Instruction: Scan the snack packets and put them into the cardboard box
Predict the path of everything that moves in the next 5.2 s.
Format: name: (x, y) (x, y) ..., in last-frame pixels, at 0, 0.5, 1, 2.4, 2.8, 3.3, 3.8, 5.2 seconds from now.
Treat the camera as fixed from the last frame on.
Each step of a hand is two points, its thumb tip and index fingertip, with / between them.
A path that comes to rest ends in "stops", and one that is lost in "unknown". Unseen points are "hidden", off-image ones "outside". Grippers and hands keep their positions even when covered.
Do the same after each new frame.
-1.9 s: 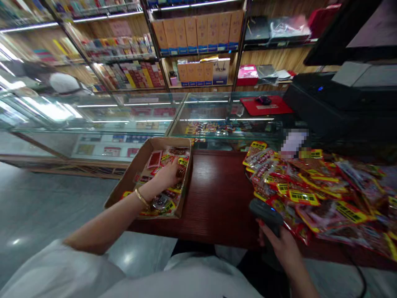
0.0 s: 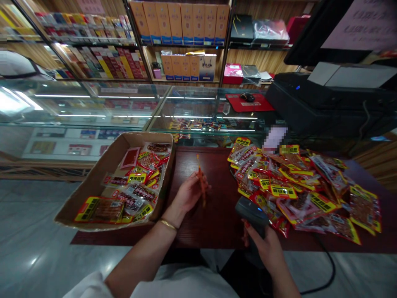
dark gray barcode scanner: (252, 214) (252, 217) (252, 232) (252, 227) (261, 239) (252, 223) (253, 222) (242, 231)
yellow-edged snack packet: (202, 184) (222, 177) (222, 181) (306, 200) (304, 204) stops
small clear snack packet: hidden hidden hidden hidden hidden (154, 148) (153, 148) (214, 183)
left hand: (201, 176)/(201, 175) (222, 178)/(227, 175) (219, 190)/(227, 182) (308, 206)/(312, 204) (329, 228)/(312, 209) unknown
right hand: (246, 223)/(242, 225) (245, 222)/(242, 226) (250, 247)/(250, 237) (244, 232)/(242, 233) (245, 236)/(243, 234) (244, 235)/(244, 243) (244, 234)/(243, 239) (239, 242)/(236, 235)

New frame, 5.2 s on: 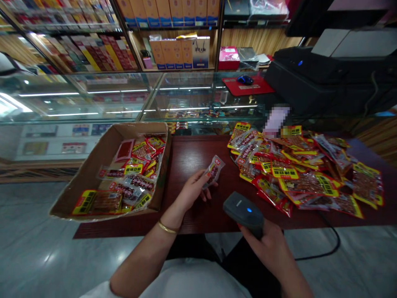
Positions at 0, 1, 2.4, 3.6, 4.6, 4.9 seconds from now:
dark gray barcode scanner: (244, 214) (256, 215) (254, 203) (253, 202) (262, 212) (253, 217)
small red snack packet: (125, 150) (125, 150) (125, 150) (156, 142) (209, 172) (202, 169)
right hand: (242, 225)/(239, 218) (251, 227)/(250, 231) (247, 212)/(243, 214) (247, 213)/(244, 217) (252, 224)/(252, 232) (247, 228)/(248, 230)

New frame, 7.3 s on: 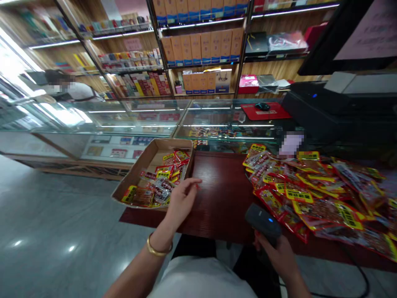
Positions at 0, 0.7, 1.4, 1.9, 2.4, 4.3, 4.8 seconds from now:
dark gray barcode scanner: (264, 223) (263, 220) (256, 219) (249, 231) (255, 240) (265, 232) (260, 226)
clear packet of dark snacks: (156, 182) (168, 187) (214, 180) (221, 190) (221, 190) (265, 194) (265, 194)
clear packet of dark snacks: hidden hidden (160, 191) (160, 191) (160, 191) hidden (224, 187)
left hand: (197, 187)/(201, 182) (168, 188)/(166, 183) (213, 187)/(216, 180) (219, 190)/(223, 186) (219, 190)/(223, 186) unknown
right hand: (255, 231)/(255, 238) (255, 229)/(254, 232) (250, 229)/(251, 237) (249, 245)/(247, 239) (253, 252)/(254, 251) (256, 240)/(255, 245) (251, 234)/(251, 241)

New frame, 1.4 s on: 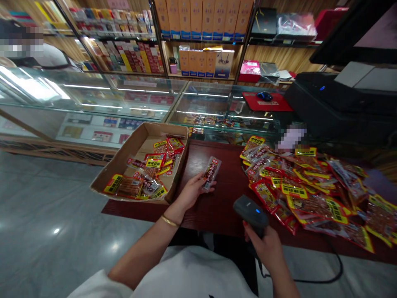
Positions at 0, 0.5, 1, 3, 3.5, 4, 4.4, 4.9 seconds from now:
dark gray barcode scanner: (251, 214) (244, 226) (249, 235) (259, 227) (255, 221) (259, 222) (267, 228) (262, 217)
clear packet of dark snacks: (211, 173) (218, 184) (217, 184) (262, 189) stops
clear packet of dark snacks: (150, 183) (150, 183) (150, 183) hidden (220, 181) (223, 186) (222, 185) (223, 183)
left hand: (209, 180)/(212, 173) (215, 184)/(219, 179) (215, 184)/(219, 179) unknown
right hand: (244, 224)/(244, 230) (243, 241)/(241, 234) (248, 248)/(247, 246) (250, 235)/(248, 238) (246, 229)/(244, 235) (250, 232)/(252, 234) (259, 241)/(262, 240) (252, 222)/(248, 227)

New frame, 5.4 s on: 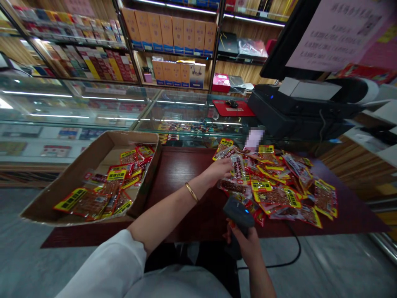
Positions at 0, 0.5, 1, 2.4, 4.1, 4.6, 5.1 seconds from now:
dark gray barcode scanner: (239, 215) (237, 217) (235, 217) (220, 226) (234, 215) (238, 219) (237, 219)
yellow-edged snack packet: (110, 197) (110, 197) (107, 195) (190, 187) (266, 160) hidden hidden
yellow-edged snack packet: (81, 203) (81, 203) (81, 203) (81, 203) (81, 203) (81, 203) (99, 195)
left hand: (237, 168)/(238, 159) (113, 176)/(120, 165) (115, 190)/(108, 178) (195, 183)/(199, 180) (261, 164)/(268, 165) unknown
right hand: (229, 222)/(225, 222) (227, 225)/(227, 226) (225, 226)/(225, 229) (216, 241)/(218, 236) (229, 224)/(231, 226) (227, 229)/(228, 236) (226, 228)/(226, 231)

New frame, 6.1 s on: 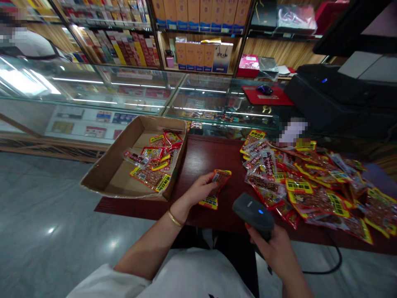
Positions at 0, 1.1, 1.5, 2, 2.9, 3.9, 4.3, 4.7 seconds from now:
dark gray barcode scanner: (254, 214) (259, 207) (263, 209) (266, 211) (265, 210) (252, 220) (255, 223) (258, 206)
yellow-edged snack packet: (215, 188) (216, 173) (238, 150) stops
yellow-edged snack packet: (151, 178) (151, 178) (151, 178) (151, 178) (145, 171) (217, 178) (217, 178) (216, 169)
left hand: (223, 185)/(224, 179) (221, 174)/(222, 166) (247, 142)/(244, 139) unknown
right hand: (248, 226)/(248, 229) (253, 215)/(249, 217) (256, 217)/(251, 222) (256, 219)/(254, 222) (256, 219)/(252, 221) (252, 233)/(251, 225) (254, 237)/(254, 227) (252, 215)/(248, 218)

